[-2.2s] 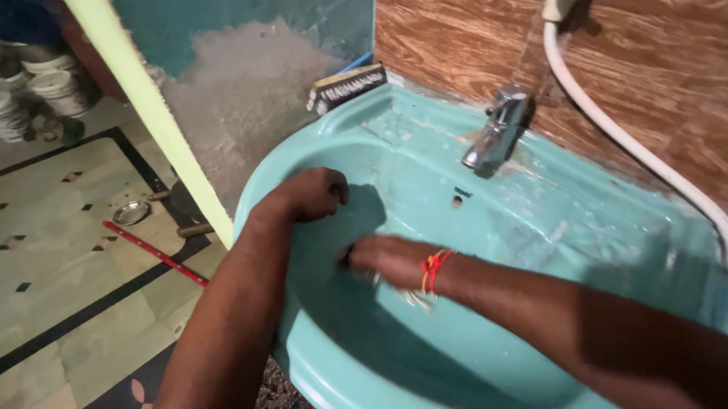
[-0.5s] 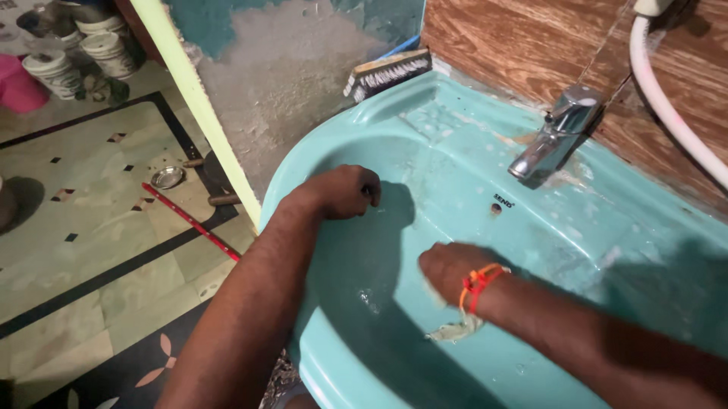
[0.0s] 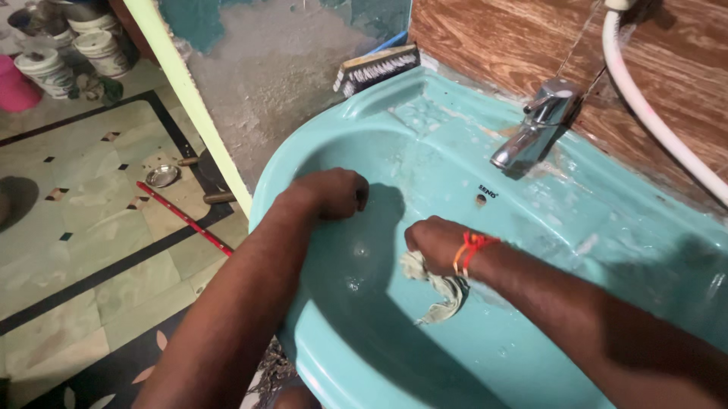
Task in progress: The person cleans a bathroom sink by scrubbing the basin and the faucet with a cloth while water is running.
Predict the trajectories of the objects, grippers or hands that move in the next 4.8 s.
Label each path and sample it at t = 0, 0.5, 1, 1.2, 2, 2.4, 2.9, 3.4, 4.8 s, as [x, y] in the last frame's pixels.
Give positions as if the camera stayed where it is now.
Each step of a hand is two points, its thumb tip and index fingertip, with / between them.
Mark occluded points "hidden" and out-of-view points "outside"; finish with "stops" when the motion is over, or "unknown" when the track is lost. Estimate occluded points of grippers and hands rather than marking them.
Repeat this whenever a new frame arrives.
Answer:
pale green cloth rag: [437, 286] [467, 282] [437, 258] [436, 257] hidden hidden hidden [526, 264] [561, 238]
left hand: [345, 206]/[356, 208] [490, 282]/[479, 260] [429, 265]/[447, 250] [447, 245]/[450, 230] [418, 243]/[413, 240] [423, 247]/[429, 234] [434, 258]/[436, 245] [508, 259]/[516, 243] [559, 223]/[546, 200]
right hand: [433, 261]/[416, 251] [473, 220]/[473, 224] [473, 215]/[469, 217] [475, 218]/[468, 217] [492, 216]/[477, 222] [486, 213]/[472, 218] [481, 211]/[476, 218] [481, 203]/[466, 203] [569, 206]/[562, 184]

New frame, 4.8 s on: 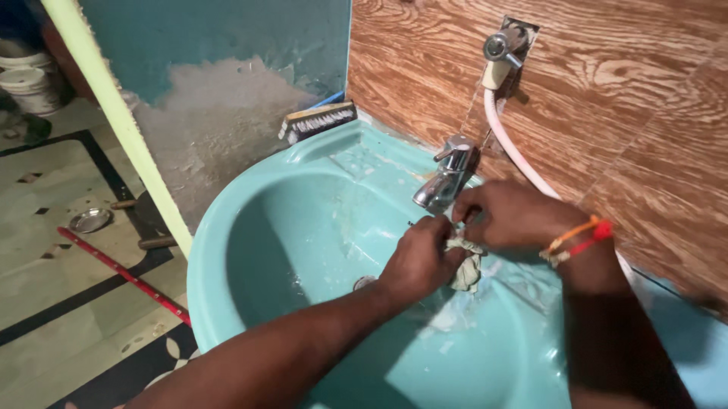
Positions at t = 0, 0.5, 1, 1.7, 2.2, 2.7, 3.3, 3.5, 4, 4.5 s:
pale green cloth rag: [464, 264] [457, 255] [475, 271] [467, 251] [461, 260] [444, 264] [466, 231] [467, 231] [468, 236] [468, 238]
left hand: [463, 251]/[453, 233] [456, 274]/[458, 260] [415, 298]/[408, 291] [386, 301]/[373, 286] [385, 298]/[374, 282] [375, 289]/[359, 278] [488, 331]/[511, 301] [494, 338]/[530, 312] [499, 306]/[519, 305] [498, 313]/[520, 308]
right hand: [466, 237]/[462, 219] [479, 229]/[476, 225] [502, 239]/[501, 236] [467, 279]/[430, 263] [456, 277]/[434, 268] [435, 286]/[422, 272] [477, 239]/[470, 225] stops

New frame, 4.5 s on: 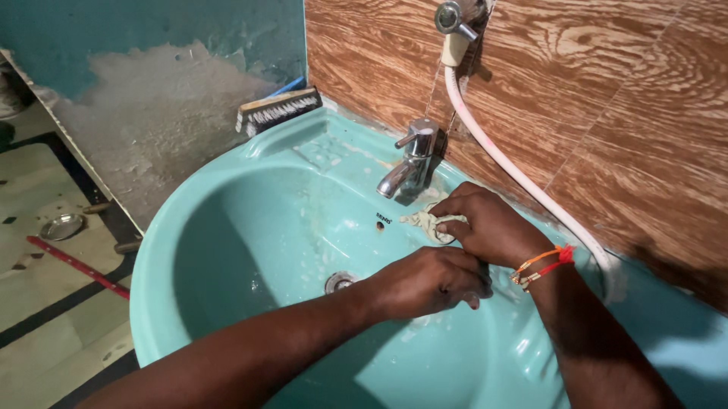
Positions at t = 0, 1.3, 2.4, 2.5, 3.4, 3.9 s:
left hand: [462, 303]/[483, 297] [467, 299]/[480, 296] [342, 280]/[349, 275] [343, 278]/[353, 274] [344, 275]/[336, 286] [318, 316]/[330, 298]

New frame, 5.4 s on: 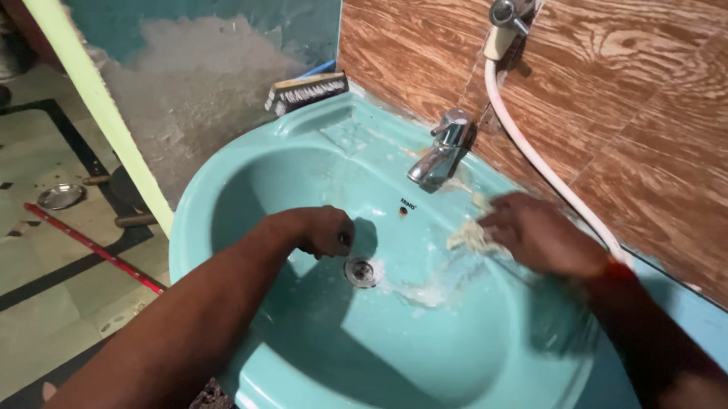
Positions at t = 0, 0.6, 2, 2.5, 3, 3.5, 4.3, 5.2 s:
pale green cloth rag: [473, 233] [489, 229] hidden [515, 361] [517, 358] [533, 276] [492, 335] [489, 221]
left hand: [341, 253]/[341, 249] [337, 256]/[334, 254] [332, 261]/[327, 262] [336, 267]/[330, 266] [337, 272]/[332, 271] [340, 276]/[334, 277] [349, 281]/[345, 282] [387, 281]/[391, 274]
right hand: [491, 241]/[480, 229] [502, 234]/[497, 220] [465, 366]/[477, 373] [540, 392]/[520, 358] [542, 377]/[519, 358] [526, 326]/[515, 290] [517, 352]/[497, 334] [522, 244]/[492, 206]

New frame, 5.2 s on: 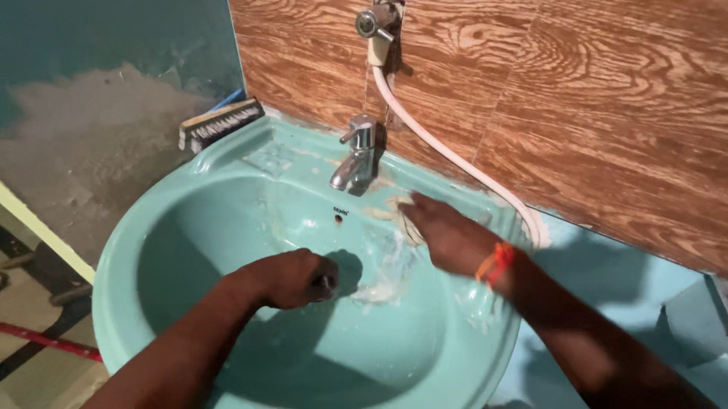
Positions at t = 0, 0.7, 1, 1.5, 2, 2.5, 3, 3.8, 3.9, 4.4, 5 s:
pale green cloth rag: [406, 219] [428, 231] [419, 231] [440, 237] [445, 238] [402, 199] [447, 217] [425, 213] [393, 206] [312, 170] [324, 206]
left hand: [325, 298]/[331, 290] [407, 233]/[406, 219] [401, 220]/[400, 212] [430, 249]/[427, 230] [425, 253]/[437, 230] [399, 210]/[396, 194] [433, 241]/[448, 224] [413, 241]/[426, 218] [386, 230]/[395, 208] [311, 213]/[322, 181] [329, 213]/[336, 188]
right hand: [439, 233]/[406, 206] [443, 222]/[444, 218] [426, 248]/[435, 232] [455, 230]/[462, 214] [485, 205]/[479, 193] [484, 204]/[478, 201] [475, 211]/[466, 207] [444, 224]/[437, 221] [430, 225]/[426, 222] [419, 211]/[407, 209] [421, 220]/[402, 215]

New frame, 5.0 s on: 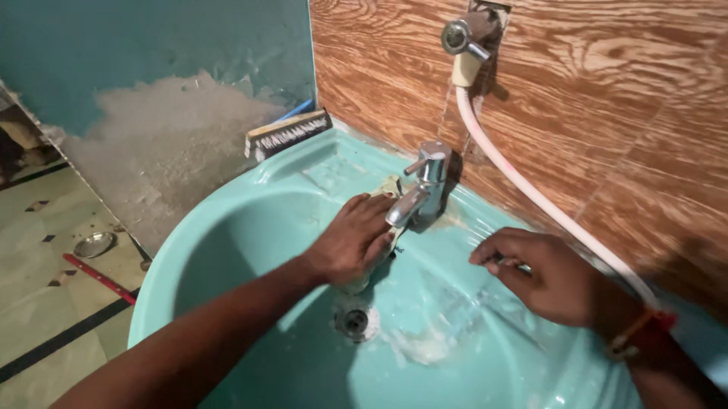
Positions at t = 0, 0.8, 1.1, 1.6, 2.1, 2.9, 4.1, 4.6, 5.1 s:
pale green cloth rag: [380, 227] [365, 237] [333, 212] [366, 239] [388, 187] [440, 287] [440, 325] [434, 314] [491, 276]
left hand: [384, 237]/[398, 208] [379, 214]/[389, 191] [346, 178]/[341, 168] [379, 222]/[395, 199] [410, 232]/[405, 199] [487, 337]/[488, 276] [434, 281]/[460, 276] [448, 296]/[448, 285] [453, 263]/[455, 217]
right hand: [498, 271]/[474, 258] [489, 262]/[470, 255] [488, 260]/[471, 254] [494, 270]/[474, 262] [496, 263]/[474, 256] [501, 259]/[494, 262] [459, 311]/[457, 262] [457, 298]/[460, 263] [536, 241]/[547, 224]

